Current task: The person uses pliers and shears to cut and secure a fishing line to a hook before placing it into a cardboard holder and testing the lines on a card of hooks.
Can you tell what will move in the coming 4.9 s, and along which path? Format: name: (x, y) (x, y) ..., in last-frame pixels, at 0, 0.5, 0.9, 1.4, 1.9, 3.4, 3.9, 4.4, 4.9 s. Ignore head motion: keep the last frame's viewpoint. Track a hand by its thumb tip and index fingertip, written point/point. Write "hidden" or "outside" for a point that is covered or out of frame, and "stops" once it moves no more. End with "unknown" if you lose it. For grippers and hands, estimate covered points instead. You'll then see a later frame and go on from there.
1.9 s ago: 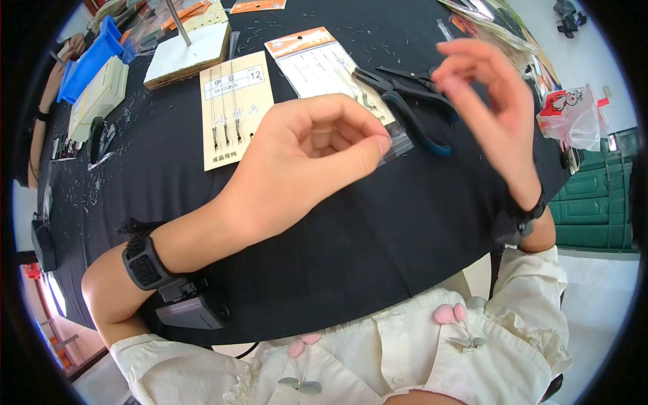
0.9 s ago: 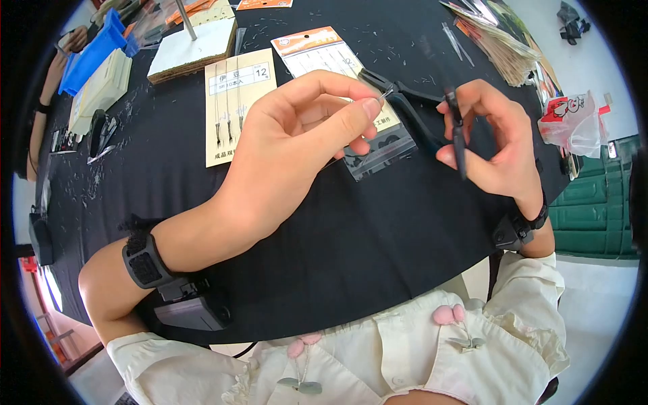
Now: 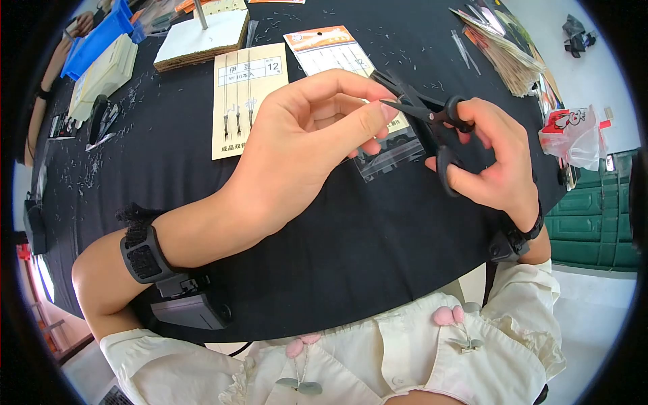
black scissors: (431, 117) (499, 178) (468, 205) (498, 182) (439, 113) (431, 126) stops
fishing line with tied hooks: (397, 100) (408, 141) (418, 151) (415, 169) (386, 89) (393, 102) (394, 105) stops
left hand: (383, 115)/(390, 103) (400, 148)/(398, 145) (407, 158)/(401, 156) (397, 176)/(394, 170) (374, 102)/(375, 98) (385, 114)/(385, 110) (386, 116)/(387, 113) (383, 122)/(386, 115) (387, 123)/(386, 116)
right hand: (441, 160)/(453, 116) (429, 161)/(445, 127) (416, 167)/(437, 153) (420, 172)/(433, 145) (431, 144)/(456, 120) (445, 154)/(464, 149) (444, 155)/(467, 151) (427, 161)/(461, 158) (439, 152)/(469, 152)

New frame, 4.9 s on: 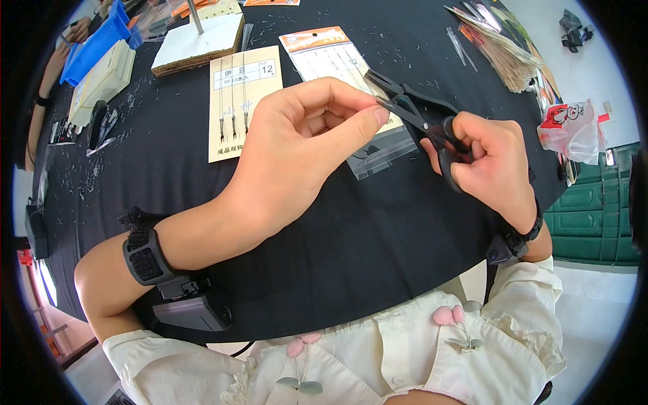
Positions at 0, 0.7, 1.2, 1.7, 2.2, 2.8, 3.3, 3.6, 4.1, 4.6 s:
black scissors: (427, 128) (461, 110) (484, 85) (460, 89) (474, 89) (515, 93) stops
fishing line with tied hooks: (391, 107) (397, 107) (404, 120) (452, 120) hidden outside hidden outside hidden outside
left hand: (383, 121)/(381, 114) (380, 126)/(379, 120) (382, 138)/(383, 130) (424, 130)/(430, 118) unknown
right hand: (436, 149)/(467, 149) (430, 128)/(477, 134) (448, 99)/(473, 66) (471, 106)/(478, 85) (488, 53)/(403, 22) (506, 7)/outside (524, 6)/outside (514, 9)/outside outside (541, 23)/outside

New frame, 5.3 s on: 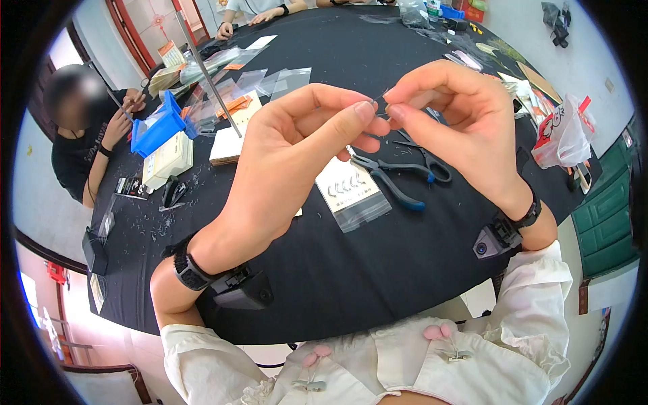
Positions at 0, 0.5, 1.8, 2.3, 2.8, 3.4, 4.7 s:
fishing line with tied hooks: (380, 101) (379, 101) (383, 107) (384, 128) (373, 130) (376, 123) (381, 108)
left hand: (359, 107)/(369, 110) (356, 106)/(367, 108) (353, 130)/(361, 112) (352, 132)/(364, 117) (354, 132)/(351, 123) (357, 112)/(361, 111) (363, 120)/(357, 112)
right hand: (399, 117)/(388, 98) (403, 111)/(393, 95) (389, 123)/(384, 111) (384, 145)/(381, 135) (380, 149)/(374, 136) (386, 144)/(385, 117) (391, 121)/(389, 114)

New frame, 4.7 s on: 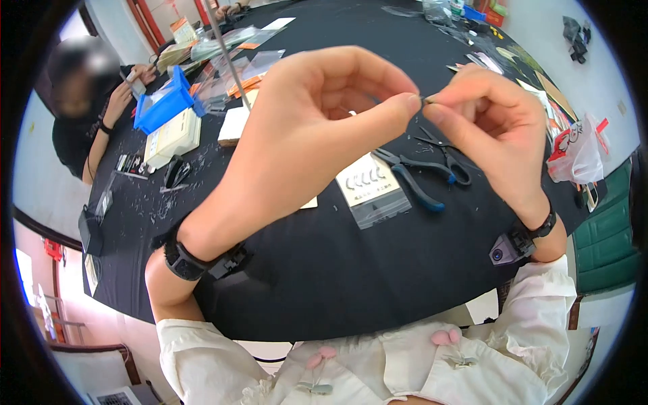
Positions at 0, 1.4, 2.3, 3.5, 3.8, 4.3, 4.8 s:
fishing line with tied hooks: (424, 101) (321, 182) (312, 188) (352, 141) (351, 217) (359, 246) (351, 243)
beige cardboard hook card: (310, 202) (305, 152) (321, 140) (338, 122) (328, 196) (336, 233) (332, 238)
left hand: (408, 112)/(397, 103) (275, 220)/(289, 79) (288, 223)/(314, 66) (305, 215)/(266, 29) (317, 160)/(328, 67) (354, 160)/(356, 148) (349, 160)/(357, 149)
right hand: (430, 117)/(431, 110) (351, 180)/(341, 171) (343, 186)/(334, 170) (429, 86)/(422, 72) (412, 147)/(403, 134) (418, 163)/(416, 150) (400, 158)/(393, 145)

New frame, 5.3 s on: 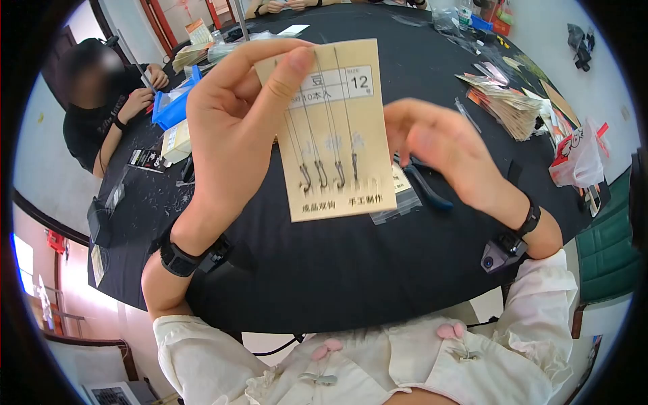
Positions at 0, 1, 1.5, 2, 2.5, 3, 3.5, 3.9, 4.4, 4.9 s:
fishing line with tied hooks: (350, 137) (361, 146) (270, 206) (279, 196) hidden hidden hidden hidden hidden hidden
beige cardboard hook card: (332, 132) (343, 138) (265, 197) (269, 179) stops
left hand: (305, 61)/(311, 54) (313, 64)/(320, 69) (275, 155)/(272, 161) (350, 248)/(382, 202) (341, 231)/(367, 196) (347, 227)/(367, 199) stops
right hand: (398, 143)/(365, 141) (380, 212)/(359, 201) (423, 197)/(419, 189) (413, 223)/(403, 201) (380, 226)/(376, 214) (381, 226)/(378, 217) (384, 219)/(378, 215) (389, 213)/(380, 212) stops

